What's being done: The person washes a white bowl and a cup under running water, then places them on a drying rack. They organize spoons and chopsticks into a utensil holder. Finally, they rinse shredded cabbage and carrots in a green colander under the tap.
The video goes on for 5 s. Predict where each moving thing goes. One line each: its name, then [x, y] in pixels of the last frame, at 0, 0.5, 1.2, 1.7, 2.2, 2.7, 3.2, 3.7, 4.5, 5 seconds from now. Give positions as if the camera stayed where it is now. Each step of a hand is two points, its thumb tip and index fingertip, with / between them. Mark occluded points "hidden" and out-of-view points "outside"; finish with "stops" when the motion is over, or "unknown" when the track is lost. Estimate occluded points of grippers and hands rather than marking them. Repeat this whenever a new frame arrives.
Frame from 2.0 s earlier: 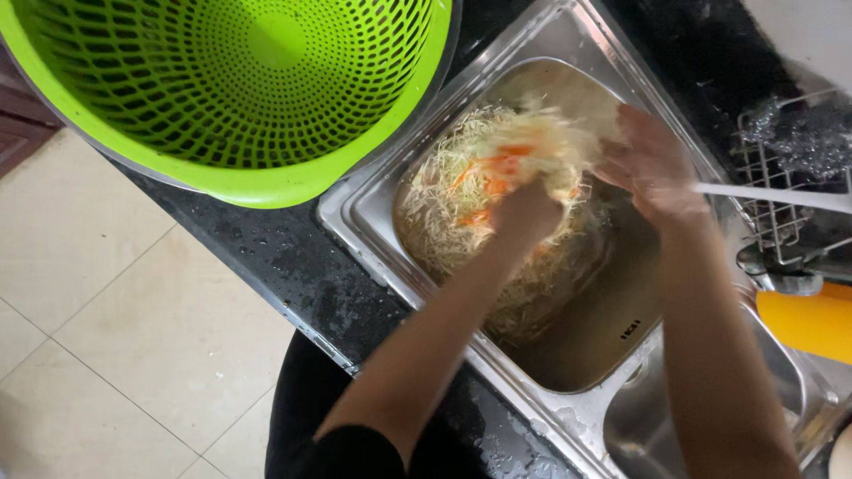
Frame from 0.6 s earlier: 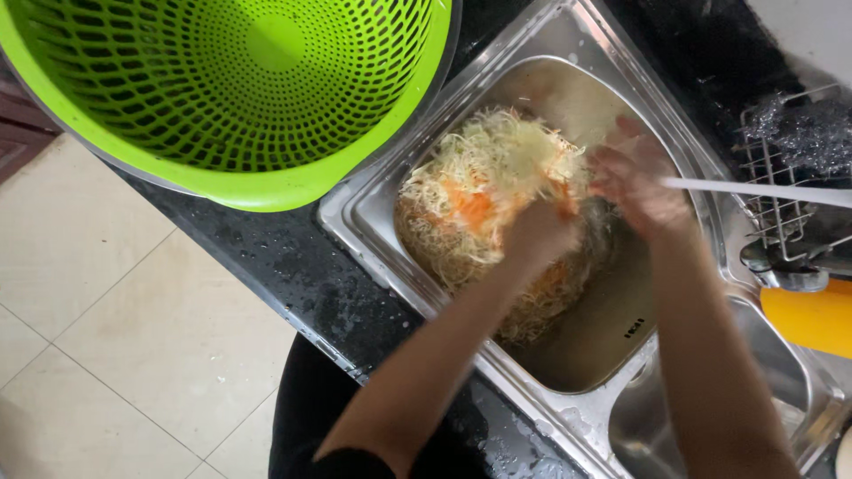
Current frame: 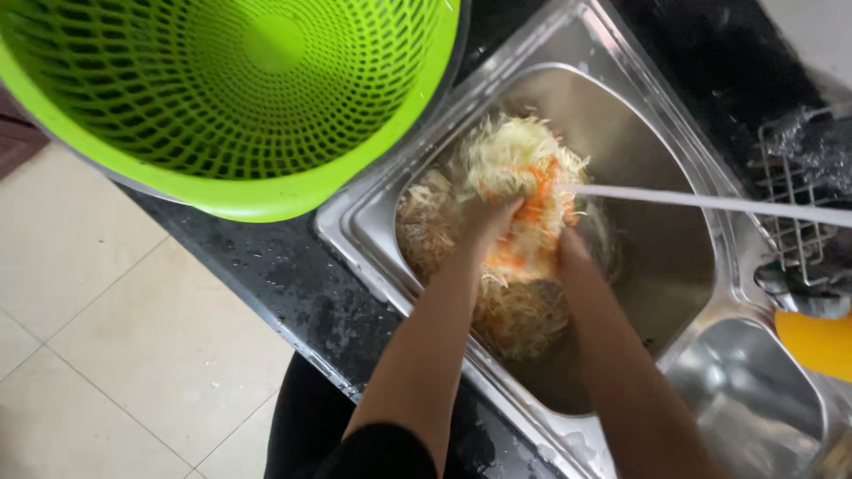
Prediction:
shredded cabbage and carrots: [516, 213] [533, 228] [517, 221] [507, 225] [507, 225] [514, 234] [513, 233] [524, 231] [503, 232] [519, 236]
left hand: [520, 189]/[491, 188] [548, 249]/[580, 255] [604, 237]/[587, 227] [602, 217]/[559, 208] [619, 200]/[591, 186] [509, 198]/[462, 169] [535, 236]/[536, 250] [579, 250]/[565, 242] [510, 211]/[463, 183] [561, 261]/[564, 267]
right hand: [555, 216]/[541, 213] [583, 194]/[598, 170] [632, 165]/[626, 152] [666, 198]/[644, 193] [699, 200]/[663, 200] [580, 239]/[567, 228] [564, 194]/[553, 185] [632, 166]/[620, 157] [545, 250]/[521, 245] [585, 208]/[591, 189]

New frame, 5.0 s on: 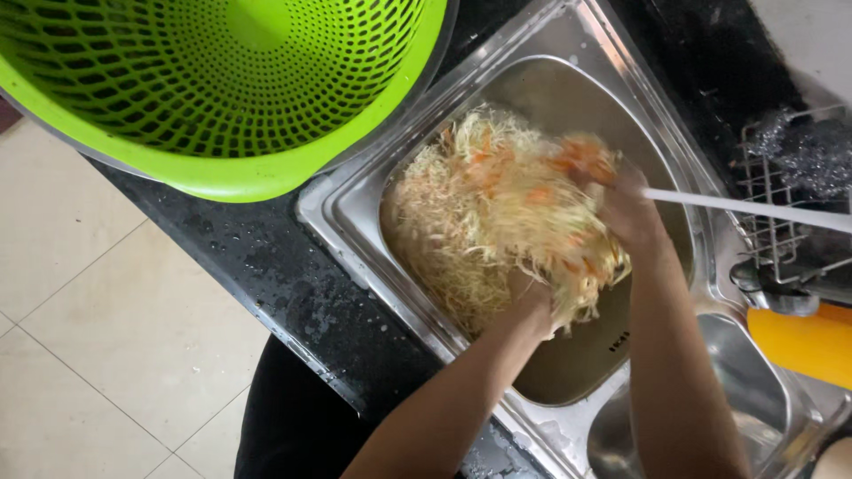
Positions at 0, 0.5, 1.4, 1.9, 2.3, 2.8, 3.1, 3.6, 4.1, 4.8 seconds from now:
shredded cabbage and carrots: [509, 213] [494, 208] [502, 215] [488, 206] [500, 208] [502, 209] [498, 201] [496, 196] [485, 214] [496, 211]
left hand: [552, 239]/[554, 245] [582, 236]/[562, 211] [542, 237]/[538, 243] [555, 229]/[500, 218] [501, 170]/[470, 128] [544, 225]/[532, 228] [549, 236]/[541, 250] [484, 158]/[437, 126] [521, 229]/[525, 231] [460, 181]/[440, 191]
right hand: [575, 182]/[581, 163] [600, 172]/[608, 144] [563, 168]/[597, 147] [573, 172]/[585, 116] [554, 221]/[534, 228] [589, 172]/[577, 176] [567, 155]/[572, 141] [561, 183]/[552, 191] [558, 166]/[547, 160] [460, 246]/[479, 206]

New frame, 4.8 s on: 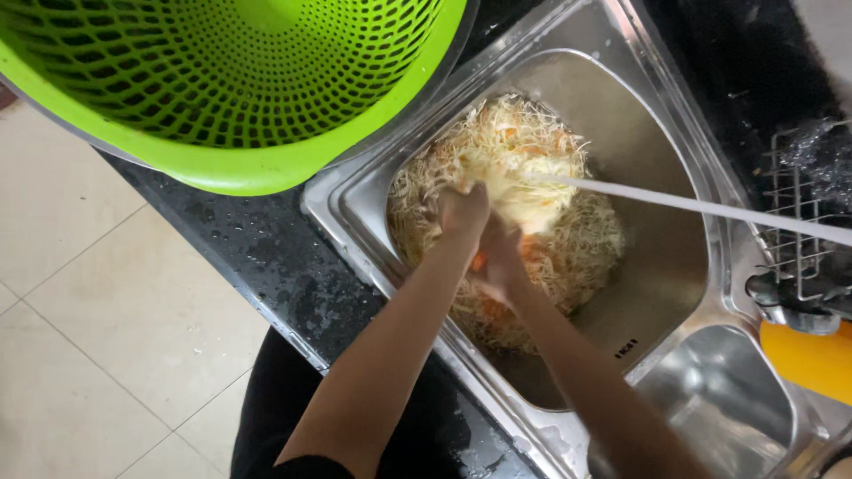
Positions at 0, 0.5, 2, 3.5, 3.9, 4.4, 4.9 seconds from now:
shredded cabbage and carrots: [513, 213] [505, 211] [507, 203] [510, 210] [502, 204] [511, 208] [508, 187]
left hand: [478, 181]/[457, 190] [433, 189]/[441, 166] [418, 209]/[412, 187] [412, 211]/[410, 196] [429, 214]/[417, 187] [428, 221]/[417, 199] [435, 159]/[417, 153]
right hand: [474, 246]/[495, 207] [471, 221]/[486, 192] [431, 218]/[445, 188] [443, 194]/[456, 158] [478, 189]/[490, 165] [477, 243]/[493, 206] [531, 208]/[544, 191]

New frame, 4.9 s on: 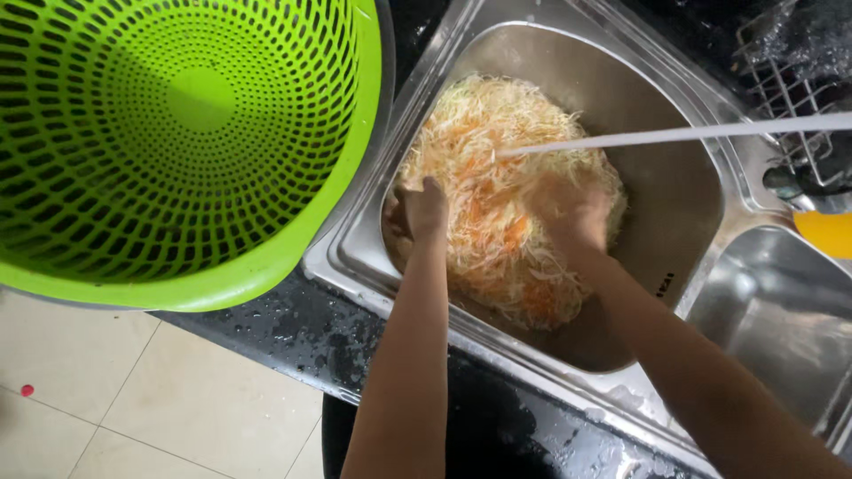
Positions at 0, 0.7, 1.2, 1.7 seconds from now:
shredded cabbage and carrots: [506, 200] [497, 213] [487, 236] [507, 240]
left hand: [425, 186]/[405, 182] [480, 209]/[471, 223] [499, 159]/[489, 157] [518, 203]/[469, 186]
right hand: [535, 218]/[543, 196] [514, 224]/[490, 227] [569, 173]/[556, 173] [568, 235]/[550, 235]

